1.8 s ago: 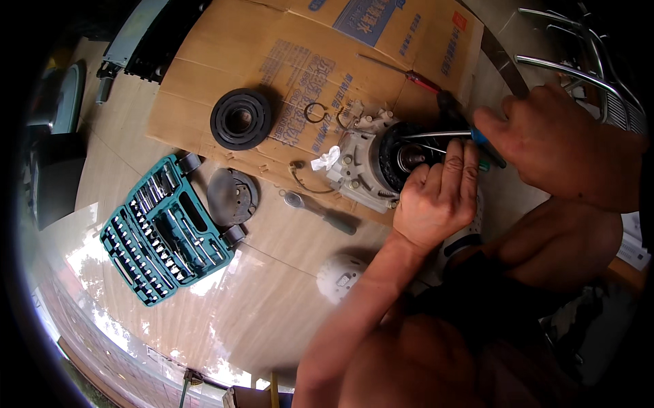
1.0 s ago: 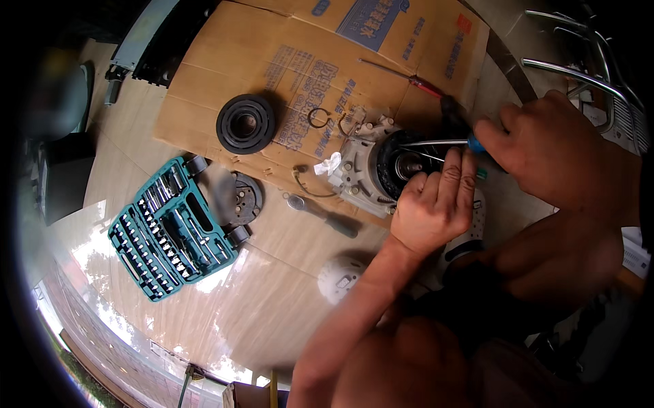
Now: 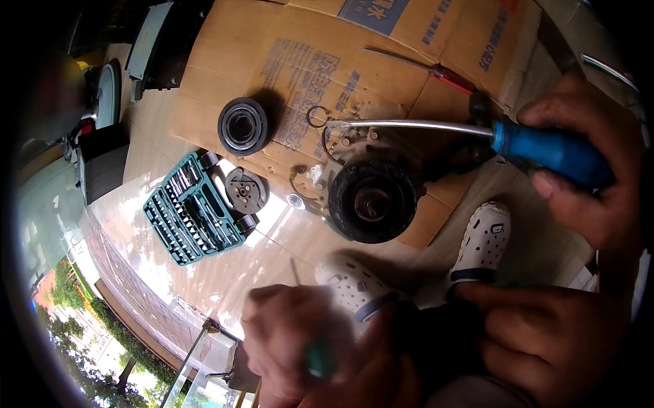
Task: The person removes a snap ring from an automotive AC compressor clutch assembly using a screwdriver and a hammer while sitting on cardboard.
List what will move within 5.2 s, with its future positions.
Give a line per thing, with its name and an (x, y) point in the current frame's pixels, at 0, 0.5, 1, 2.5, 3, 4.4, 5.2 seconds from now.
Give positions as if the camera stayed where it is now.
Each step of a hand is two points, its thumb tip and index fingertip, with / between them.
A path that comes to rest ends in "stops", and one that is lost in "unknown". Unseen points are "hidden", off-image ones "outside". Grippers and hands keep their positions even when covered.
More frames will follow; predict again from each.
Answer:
blue-handled flathead screwdriver: (488, 133) (520, 193) (482, 143) (406, 128) stops
small green-handled screwdriver: (315, 347) (278, 297) hidden (479, 184) (417, 186) (413, 190) (399, 184)
AC compressor with black clutch coil: (368, 188) (368, 188) (368, 188) (368, 188) (370, 187) (379, 184) (381, 186)
left hand: (326, 295)/(313, 277) (286, 295)/(282, 291) (350, 269)/(351, 257) (365, 260)/(307, 229) (416, 248)/(328, 177) (421, 238)/(337, 170) (417, 237)/(342, 168)
right hand: (542, 191)/(536, 127) (568, 238)/(574, 168) (500, 171)/(499, 142) (496, 213)/(500, 165) (440, 219)/(443, 176) (428, 216)/(417, 195) (425, 205)/(432, 195)

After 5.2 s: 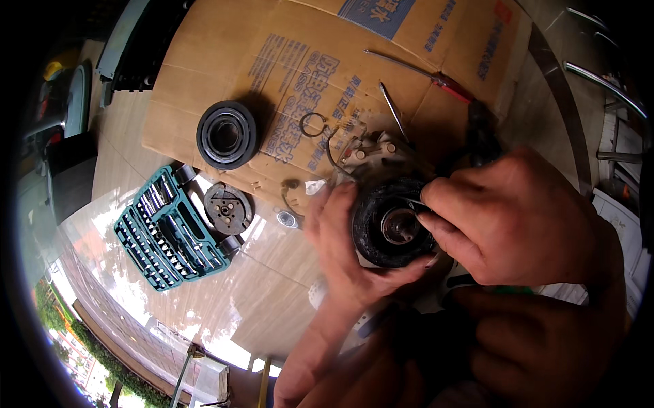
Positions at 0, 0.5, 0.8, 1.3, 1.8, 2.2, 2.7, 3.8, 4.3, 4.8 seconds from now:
small green-handled screwdriver: (419, 203) (425, 209) (415, 214) (420, 213) (424, 205) (427, 207) (421, 203) (452, 186) (433, 203) (427, 232)
AC compressor with black clutch coil: (390, 204) (387, 204) (381, 204) (389, 203) (385, 202) (385, 202) (386, 202) (375, 207) (381, 206) (381, 206)
left hand: (426, 253)/(349, 186) (425, 247)/(350, 187) (417, 248)/(344, 191) (416, 234)/(353, 185) (411, 237)/(347, 184) (415, 238)/(344, 187) (406, 240)/(339, 184) (404, 238)/(334, 191) (377, 252)/(319, 216) (375, 245)/(368, 232)
right hand: (447, 224)/(456, 214) (455, 229)/(466, 223) (462, 231)/(465, 226) (451, 231)/(456, 218) (452, 221)/(473, 221) (460, 225)/(482, 223) (471, 229)/(484, 221) (460, 194)/(463, 187) (441, 213)/(443, 206) (426, 234)/(427, 224)

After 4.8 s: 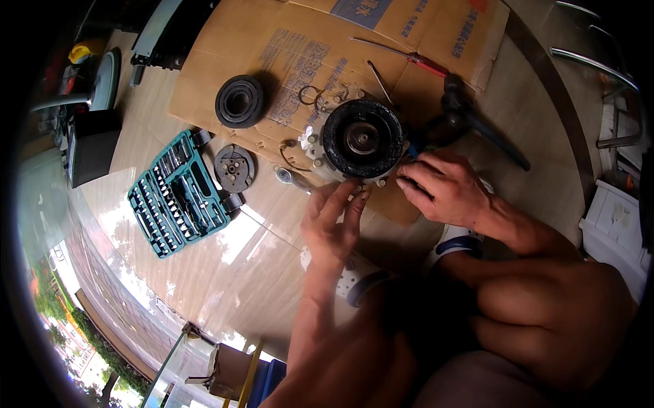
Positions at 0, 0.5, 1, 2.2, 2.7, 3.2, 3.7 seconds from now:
small green-handled screwdriver: (407, 180) (393, 185) (398, 187) (410, 188) (403, 180) (441, 171) (427, 185)
left hand: (361, 196)/(352, 179) (369, 196)/(357, 181) (373, 197)/(364, 184) (332, 181)/(323, 164) (335, 171)/(326, 157) (309, 209)/(308, 202) (211, 216)/(203, 214)
right hand: (407, 184)/(406, 171) (390, 190)/(385, 176) (396, 188)/(383, 174) (400, 192)/(388, 179) (397, 188)/(388, 174) (430, 176)/(425, 164) (420, 191)/(417, 182)

